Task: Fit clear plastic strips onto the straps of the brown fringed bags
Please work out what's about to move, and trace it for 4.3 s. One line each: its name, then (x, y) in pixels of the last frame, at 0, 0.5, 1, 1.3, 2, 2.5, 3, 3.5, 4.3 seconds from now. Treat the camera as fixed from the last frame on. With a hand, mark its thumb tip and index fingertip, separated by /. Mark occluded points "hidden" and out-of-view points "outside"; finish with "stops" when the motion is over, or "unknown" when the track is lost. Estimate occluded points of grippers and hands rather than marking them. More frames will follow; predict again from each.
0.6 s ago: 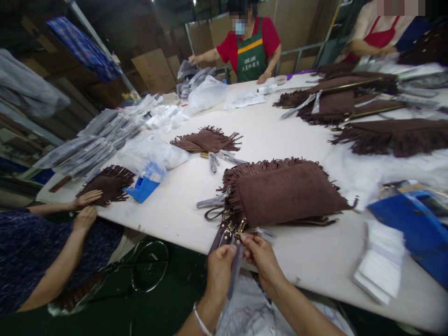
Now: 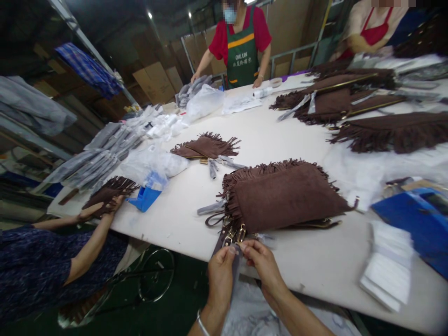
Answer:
clear plastic strap sleeve: (236, 269) (241, 268) (243, 261) (244, 262) (242, 257) (243, 263) (246, 261) (244, 263) (238, 262)
left hand: (234, 247)/(239, 249) (240, 241)/(244, 243) (239, 240)/(245, 241) (239, 238)/(244, 236) (240, 234)/(243, 232) (245, 228)/(246, 233) (240, 233)/(241, 229) (242, 238)/(244, 239) (235, 235)/(236, 237)
right hand: (243, 246)/(241, 248) (248, 252)/(249, 245) (248, 252)/(247, 250) (247, 252)/(246, 252) (246, 248)/(245, 250) (250, 246)/(248, 254) (251, 240)/(248, 245) (250, 240)/(248, 242) (242, 251)/(244, 263)

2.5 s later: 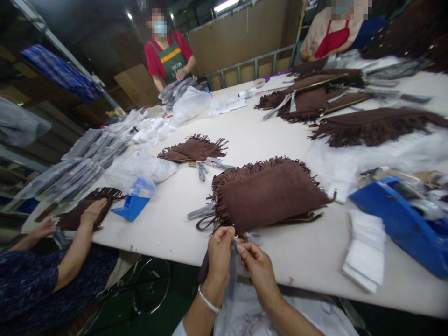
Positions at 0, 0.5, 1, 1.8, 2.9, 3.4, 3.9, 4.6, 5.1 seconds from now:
clear plastic strap sleeve: (233, 264) (236, 262) (234, 264) (228, 264) (229, 272) (227, 265) (232, 273) (227, 263) (226, 245)
left hand: (233, 229)/(235, 233) (229, 234)/(231, 230) (231, 239)/(234, 239) (225, 237)/(226, 239) (229, 242)/(228, 242) (231, 236)/(230, 234) (232, 242)/(230, 245) (232, 239)/(232, 237) (225, 238)/(227, 238)
right hand: (239, 246)/(238, 254) (240, 240)/(238, 245) (239, 240)/(238, 242) (232, 252)/(234, 264) (236, 244)/(236, 247) (236, 245)/(236, 250) (237, 248)/(237, 251) (242, 243)/(235, 239) (233, 233)/(225, 231)

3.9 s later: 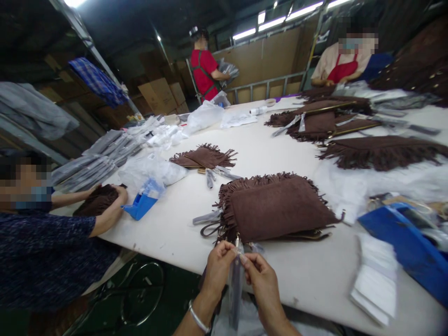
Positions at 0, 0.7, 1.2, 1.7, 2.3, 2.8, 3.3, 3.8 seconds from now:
clear plastic strap sleeve: (236, 283) (232, 270) (232, 253) (234, 275) (244, 287) (241, 286) (246, 277) (242, 267)
left hand: (238, 250)/(236, 253) (239, 247)/(237, 246) (232, 246)/(232, 246) (239, 241)/(236, 238) (238, 249)/(240, 250) (241, 243)/(243, 250) (239, 243)/(243, 247) (241, 252)/(238, 245)
right hand: (243, 257)/(241, 261) (249, 252)/(242, 247) (240, 241)/(232, 238) (241, 244)/(235, 241) (240, 242)/(238, 242) (240, 241)/(236, 241) (241, 238)/(238, 239) (240, 242)/(240, 237)

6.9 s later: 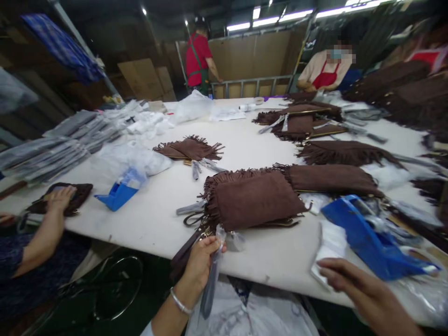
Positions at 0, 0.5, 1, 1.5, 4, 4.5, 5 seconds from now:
clear plastic strap sleeve: (212, 276) (210, 261) (209, 273) (210, 276) hidden hidden (226, 253)
right hand: (306, 272)/(299, 264) (223, 242)/(213, 243) (226, 243)/(215, 237) (224, 244)/(221, 233) unknown

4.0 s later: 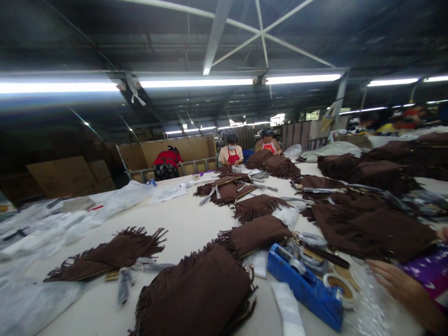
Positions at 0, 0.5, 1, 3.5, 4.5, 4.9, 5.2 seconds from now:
brown fringed bag with wrist strap: hidden (195, 309) (197, 298) outside (186, 283) (179, 286) (179, 303)

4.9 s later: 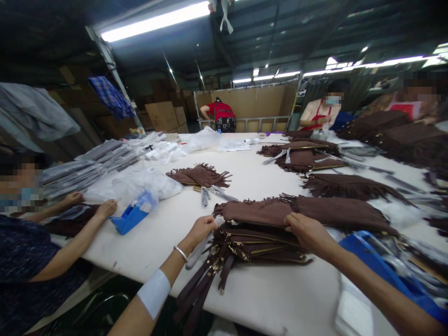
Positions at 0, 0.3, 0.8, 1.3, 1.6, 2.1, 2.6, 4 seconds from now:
brown fringed bag with wrist strap: (255, 214) (263, 223) (262, 236) (260, 247) (253, 268) (252, 256) (249, 246) (256, 245)
clear plastic strap sleeve: (200, 247) (193, 272) (225, 303) (231, 314) (229, 332) (220, 325) (219, 322) (229, 316)
left hand: (220, 225)/(215, 229) (218, 231)/(227, 228) (223, 270)/(226, 261) (243, 267)/(241, 270) (246, 302)/(243, 316) (230, 276)/(238, 285) (228, 264)/(232, 261) (232, 307)/(219, 272)
right hand: (290, 227)/(289, 230) (302, 228)/(298, 226) (239, 287)/(238, 268) (282, 271)/(272, 263) (286, 253)/(282, 249) (279, 238)/(280, 232) (269, 237)/(272, 233) (279, 230)/(282, 227)

